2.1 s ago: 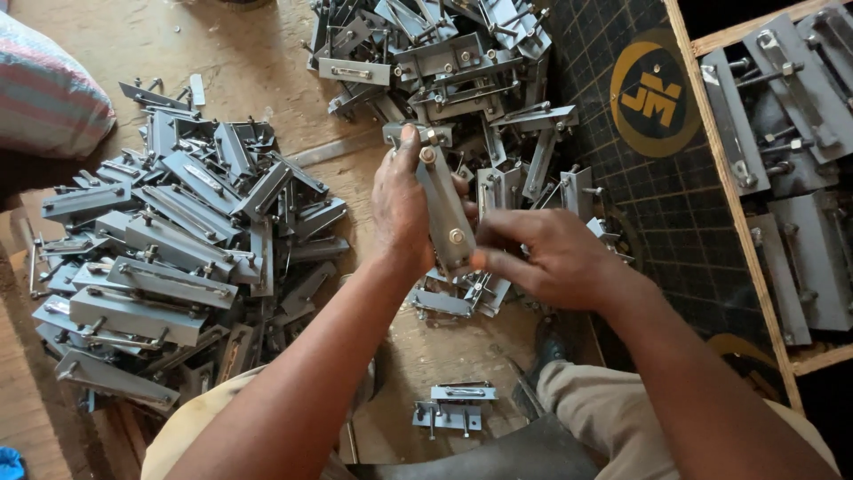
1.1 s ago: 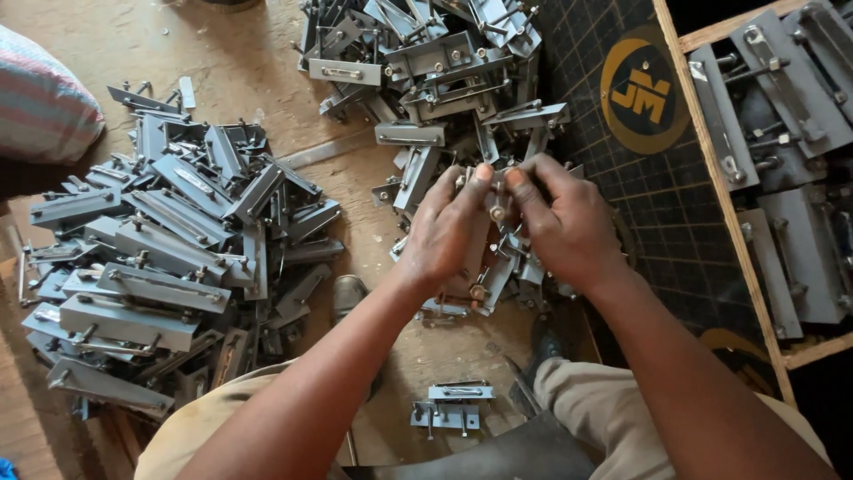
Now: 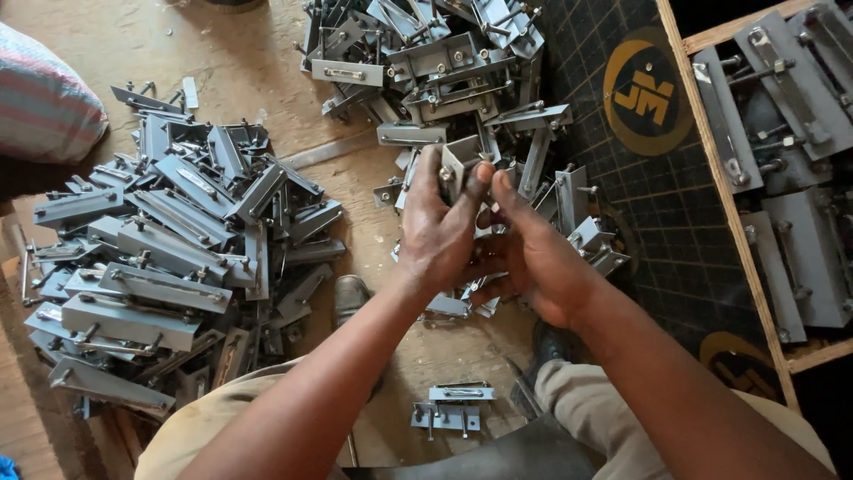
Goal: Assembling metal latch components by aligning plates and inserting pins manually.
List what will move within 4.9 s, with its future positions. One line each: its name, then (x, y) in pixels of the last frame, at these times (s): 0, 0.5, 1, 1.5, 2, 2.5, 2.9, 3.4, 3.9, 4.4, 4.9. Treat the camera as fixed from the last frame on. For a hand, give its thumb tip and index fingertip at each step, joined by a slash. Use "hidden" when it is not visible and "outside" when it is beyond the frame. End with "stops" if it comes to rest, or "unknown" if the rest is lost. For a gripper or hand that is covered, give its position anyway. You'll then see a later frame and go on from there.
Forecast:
grey metal latch assembly with bolts: (465, 200) (463, 202) (462, 201) (463, 201) (462, 199) (452, 201) (457, 205) (464, 204) (467, 203) (451, 204) (430, 201)
left hand: (482, 187)/(471, 169) (490, 169)/(474, 167) (474, 167)/(464, 166) (477, 163)/(468, 160) (481, 154)/(467, 133) (470, 164)/(445, 189) (481, 175)/(449, 202) (488, 178)/(453, 203) (490, 177)/(454, 205) (479, 167)/(450, 202) (448, 158)/(422, 192)
right hand: (495, 167)/(460, 198) (493, 187)/(477, 221) (501, 167)/(459, 218) (491, 186)/(469, 223) (492, 182)/(461, 229) (486, 218)/(492, 200) (489, 204)/(491, 236) (498, 196)/(480, 237) (501, 198)/(494, 237) (475, 218)/(485, 227) (471, 246)/(493, 263)

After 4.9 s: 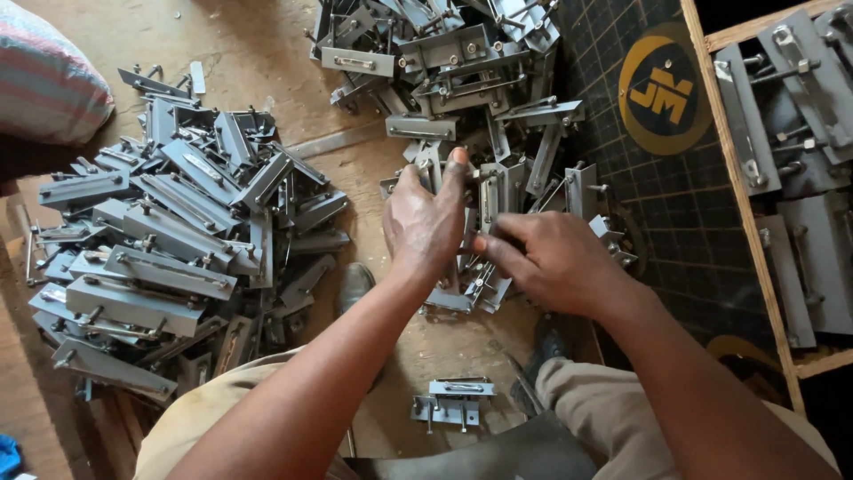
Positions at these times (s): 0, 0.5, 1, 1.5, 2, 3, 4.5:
grey metal latch assembly with bolts: (441, 193) (467, 207) (456, 211) (353, 196) (60, 90) hidden hidden
left hand: (462, 150)/(433, 185) (425, 145)/(443, 160) (349, 135)/(388, 136) (97, 256)/(57, 243) (146, 256)/(105, 247) (139, 245)/(95, 236) (352, 225)/(346, 217)
right hand: (482, 241)/(502, 259) (525, 172)/(494, 203) (500, 268)/(495, 194) (383, 238)/(372, 222) (65, 103)/(62, 84) (278, 134)/(284, 127) (607, 93)/(625, 77)

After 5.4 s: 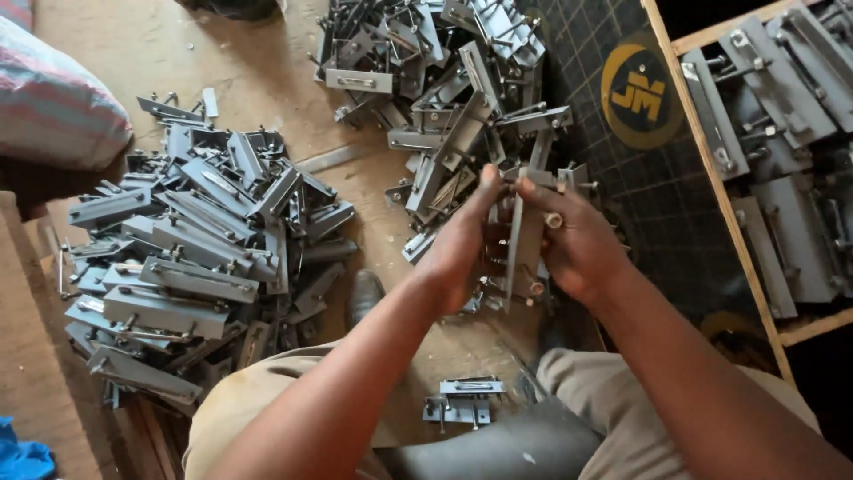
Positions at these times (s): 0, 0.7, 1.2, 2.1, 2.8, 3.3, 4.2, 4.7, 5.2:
grey metal latch assembly with bolts: (525, 237) (501, 224) (504, 230) (482, 221) (460, 199) (464, 200) stops
left hand: (492, 166)/(522, 201) (504, 227)/(485, 193) (512, 228)/(475, 195) (497, 221)/(489, 196) (485, 197)/(446, 183) (492, 203)/(452, 179) (501, 209)/(460, 188) (496, 206)/(449, 176) (492, 209)/(452, 179)
right hand: (507, 169)/(513, 182) (529, 159)/(521, 156) (542, 180)/(493, 187) (527, 155)/(492, 157) (505, 204)/(507, 178) (522, 179)/(505, 204) (503, 190)/(501, 213) (514, 174)/(511, 231) (505, 191)/(503, 205)

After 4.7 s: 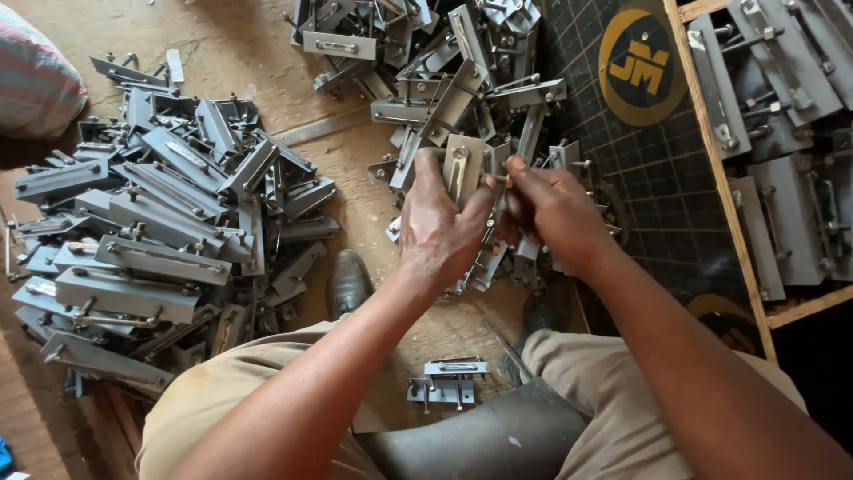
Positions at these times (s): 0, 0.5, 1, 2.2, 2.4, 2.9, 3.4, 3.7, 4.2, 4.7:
grey metal latch assembly with bolts: (464, 180) (463, 178) (469, 182) (457, 175) (459, 178) (423, 173) stops
left hand: (493, 187)/(443, 154) (488, 191)/(445, 157) (491, 195)/(455, 162) (487, 187)/(440, 147) (478, 189)/(435, 150) (450, 159)/(412, 166) (457, 159)/(422, 161) stops
right hand: (514, 153)/(508, 214) (504, 172)/(500, 186) (512, 159)/(507, 210) (500, 171)/(496, 183) (513, 163)/(501, 206) (475, 226)/(481, 226) (483, 210)/(491, 254) (478, 205)/(497, 256) (471, 232)/(487, 238) (478, 212)/(496, 247)

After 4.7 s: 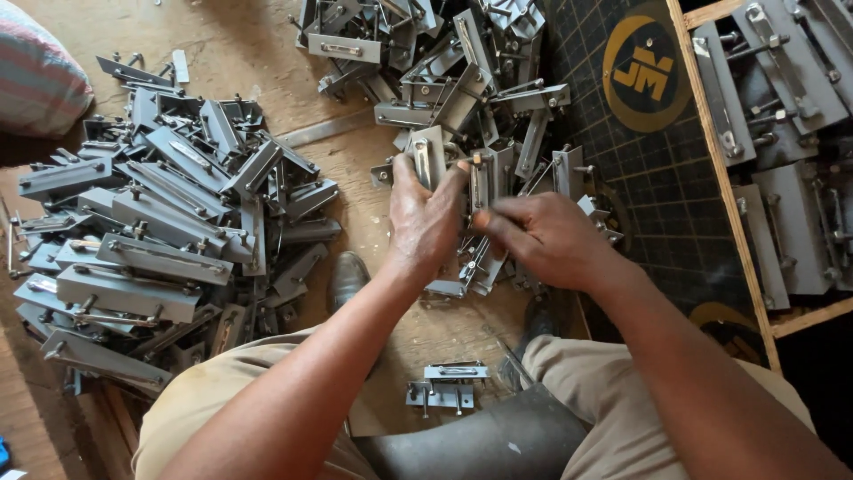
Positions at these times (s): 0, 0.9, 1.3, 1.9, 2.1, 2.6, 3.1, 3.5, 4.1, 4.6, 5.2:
grey metal latch assembly with bolts: (431, 173) (430, 174) (430, 174) (446, 178) (467, 186) (467, 188) (466, 221) (465, 221) (467, 224) (475, 229) (477, 224)
left hand: (461, 163)/(422, 160) (461, 159)/(417, 156) (461, 159)/(418, 159) (479, 173)/(438, 157) (490, 205)/(456, 174) (487, 184)/(465, 171) (479, 179)/(478, 174) (475, 154)/(480, 178) (473, 157)/(485, 188) (489, 160)/(502, 190) (484, 163)/(489, 194)
right hand: (481, 216)/(498, 250) (470, 243)/(485, 228) (479, 236)/(486, 242) (496, 196)/(506, 168) (510, 174)/(508, 195) (537, 154)/(511, 203) (524, 159)/(506, 187) (515, 167)/(504, 190) (497, 179)/(499, 179) (518, 163)/(503, 215) (530, 160)/(506, 202)

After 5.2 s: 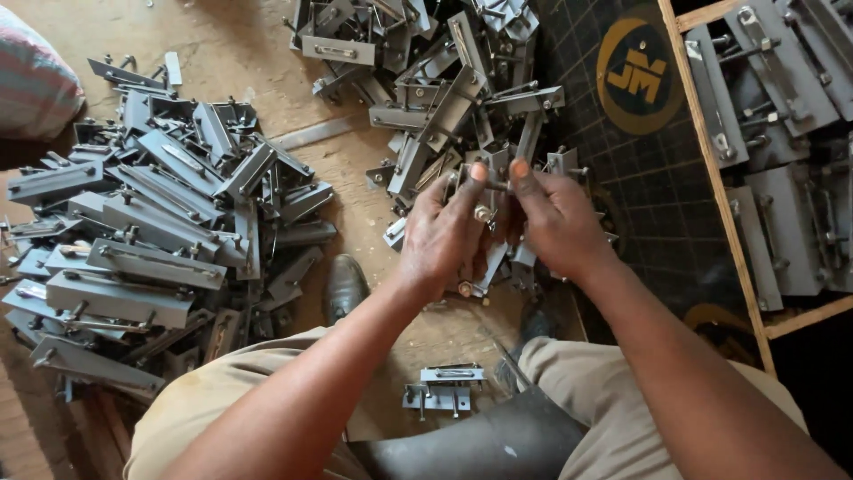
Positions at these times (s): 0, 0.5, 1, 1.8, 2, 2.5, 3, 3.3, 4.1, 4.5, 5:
grey metal latch assembly with bolts: (475, 229) (466, 228) (470, 233) (474, 237) (472, 232) (439, 199) (413, 189) (415, 188) (424, 197) stops
left hand: (481, 168)/(486, 199) (475, 162)/(484, 196) (479, 172)/(488, 202) (484, 170)/(494, 200) (483, 168)/(491, 198) (428, 132)/(451, 151) (379, 115)/(404, 145) (384, 118)/(404, 146) (395, 120)/(415, 149) (402, 125)/(417, 152) (403, 125)/(420, 156)
right hand: (527, 165)/(503, 207) (489, 187)/(499, 182) (505, 176)/(502, 191) (512, 174)/(495, 190) (496, 183)/(505, 177) (475, 223)/(470, 233) (458, 256)/(457, 235) (461, 253)/(470, 240) (460, 242)/(473, 262) (463, 261)/(473, 246) (465, 236)/(491, 262)

